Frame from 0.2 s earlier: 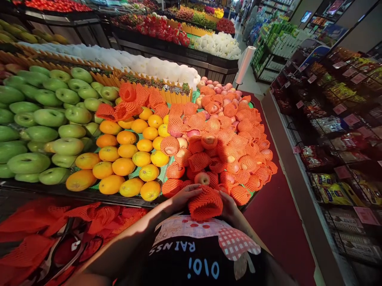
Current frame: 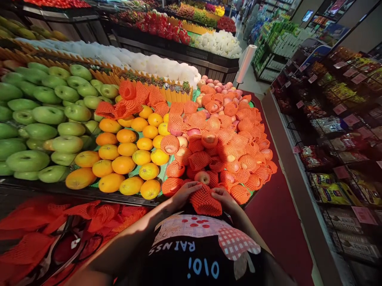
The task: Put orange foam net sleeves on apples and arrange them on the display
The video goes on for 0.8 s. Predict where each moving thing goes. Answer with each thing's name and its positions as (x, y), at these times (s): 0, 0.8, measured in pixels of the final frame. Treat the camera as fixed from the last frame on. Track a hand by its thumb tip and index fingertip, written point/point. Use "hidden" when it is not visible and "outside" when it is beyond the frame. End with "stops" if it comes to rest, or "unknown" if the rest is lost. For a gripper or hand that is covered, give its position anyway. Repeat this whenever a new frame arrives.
orange foam net sleeve: (205, 201) (202, 182)
left hand: (202, 185)/(204, 186) (196, 173)/(193, 178)
right hand: (212, 192)/(211, 194) (209, 172)/(207, 176)

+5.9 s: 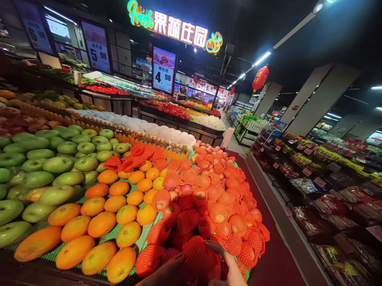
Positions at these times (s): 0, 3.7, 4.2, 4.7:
red apple: hidden (197, 158) (217, 190) (210, 208)
orange foam net sleeve: (133, 163) (133, 163) (133, 163) (137, 171)
right hand: outside/(205, 246) (196, 163)/(197, 155) (219, 183)/(214, 188) unknown

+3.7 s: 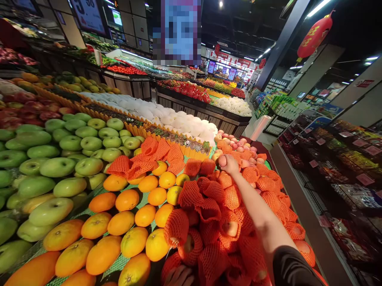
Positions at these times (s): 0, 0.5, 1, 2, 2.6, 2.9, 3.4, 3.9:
red apple: (223, 160) (262, 234) (254, 271) outside hidden hidden hidden hidden
orange foam net sleeve: (141, 167) (141, 167) (144, 187) outside outside outside outside outside
right hand: (221, 168)/(222, 157) (268, 227)/(255, 224) unknown

